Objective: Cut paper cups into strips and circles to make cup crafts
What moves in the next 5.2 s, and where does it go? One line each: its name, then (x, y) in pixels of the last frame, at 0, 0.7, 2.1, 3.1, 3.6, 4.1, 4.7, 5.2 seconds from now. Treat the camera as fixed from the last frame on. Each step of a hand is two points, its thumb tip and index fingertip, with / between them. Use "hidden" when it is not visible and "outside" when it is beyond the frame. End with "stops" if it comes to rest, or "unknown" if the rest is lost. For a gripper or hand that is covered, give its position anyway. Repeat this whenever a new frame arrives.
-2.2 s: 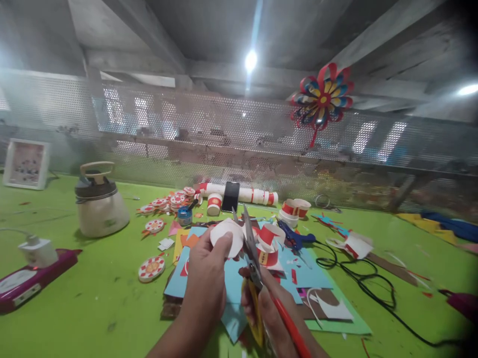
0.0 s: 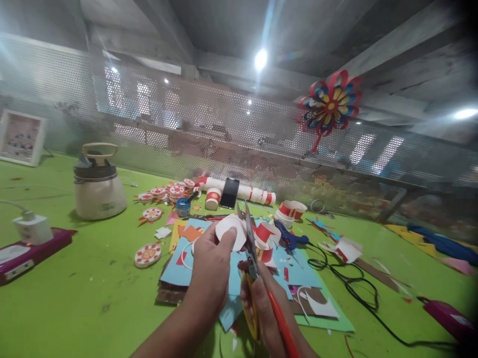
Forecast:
right hand: (251, 275)/(237, 268) (253, 278)/(237, 271) (252, 276)/(238, 275) (254, 277)/(238, 275) (256, 278)/(239, 275) (256, 277)/(239, 275) stops

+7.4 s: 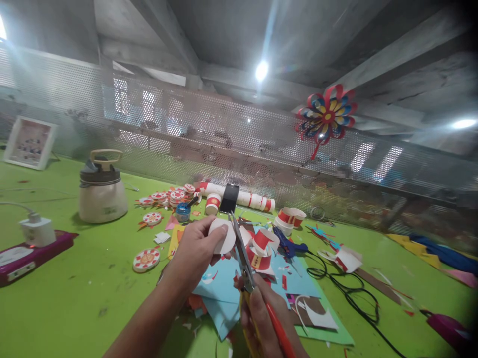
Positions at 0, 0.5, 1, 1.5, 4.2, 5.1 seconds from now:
paper circle, white with a red printed side: (223, 237) (226, 241) (225, 240) (223, 238) (220, 245) (223, 254)
large scissors with red and yellow handles: (249, 284) (252, 285) (252, 286) (250, 285) hidden (259, 290)
left hand: (231, 226)/(229, 235) (235, 232)/(234, 239) (232, 231)/(232, 239) (233, 229)/(231, 240) (234, 238)/(231, 247) (233, 244)/(236, 253)

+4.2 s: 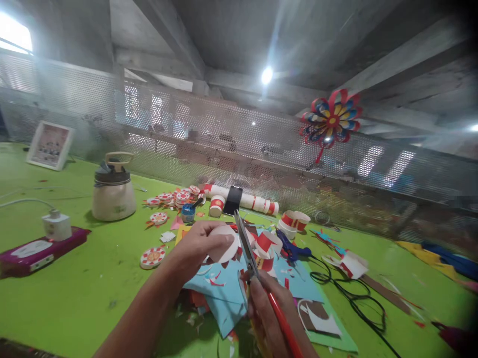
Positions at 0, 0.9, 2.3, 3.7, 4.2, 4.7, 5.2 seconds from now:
paper circle, white with a red printed side: (223, 244) (226, 252) (227, 250) (212, 305) (242, 295) (245, 277) (242, 278)
large scissors with red and yellow handles: hidden (260, 288) (259, 279) (319, 308) stops
left hand: (237, 237)/(234, 246) (236, 243)/(239, 252) (237, 242)/(237, 256) (224, 316)/(219, 288) (253, 301)/(246, 282) (250, 295)/(250, 270) (244, 303)/(247, 261)

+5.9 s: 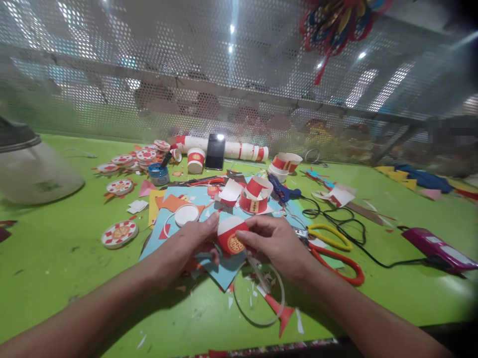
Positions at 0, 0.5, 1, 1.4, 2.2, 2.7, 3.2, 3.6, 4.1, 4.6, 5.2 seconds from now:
paper circle, white with a red printed side: (232, 235) (218, 234) (214, 232) (210, 230) (224, 257) (226, 259) (222, 249) (223, 253) (226, 256) (229, 263) (229, 260)
translucent hot glue stick: (258, 273) (258, 273) (251, 266) (248, 239) (256, 231) stops
left hand: (223, 216)/(236, 253) (229, 228)/(222, 238) unknown
right hand: (236, 233)/(238, 238) (239, 227)/(237, 232) (263, 290)/(259, 258) (270, 250)/(260, 236) (230, 259)/(224, 253) (232, 261)/(225, 260) (232, 260)/(223, 260) (237, 260)/(224, 257) (252, 238)/(241, 232) (254, 237)/(243, 230) (246, 241)/(237, 240)

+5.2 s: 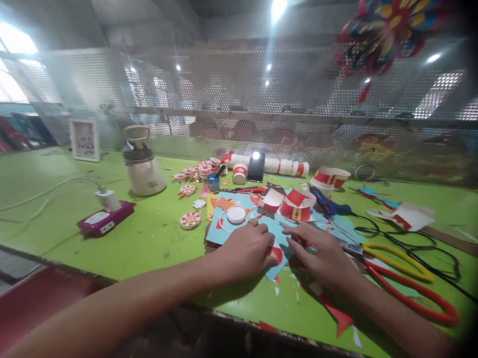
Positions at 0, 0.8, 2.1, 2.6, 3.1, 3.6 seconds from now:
paper circle, white with a red printed side: (274, 256) (190, 244) (185, 243) stops
left hand: (275, 260)/(269, 251) (191, 235)/(192, 232) (170, 199)/(174, 202) (299, 236)/(300, 242) (301, 244)/(293, 259) (291, 251)/(308, 251)
right hand: (291, 239)/(283, 237) (293, 240)/(284, 238) (307, 222)/(303, 228) (304, 236)/(295, 234) (305, 235)/(305, 254) (305, 230)/(298, 230)

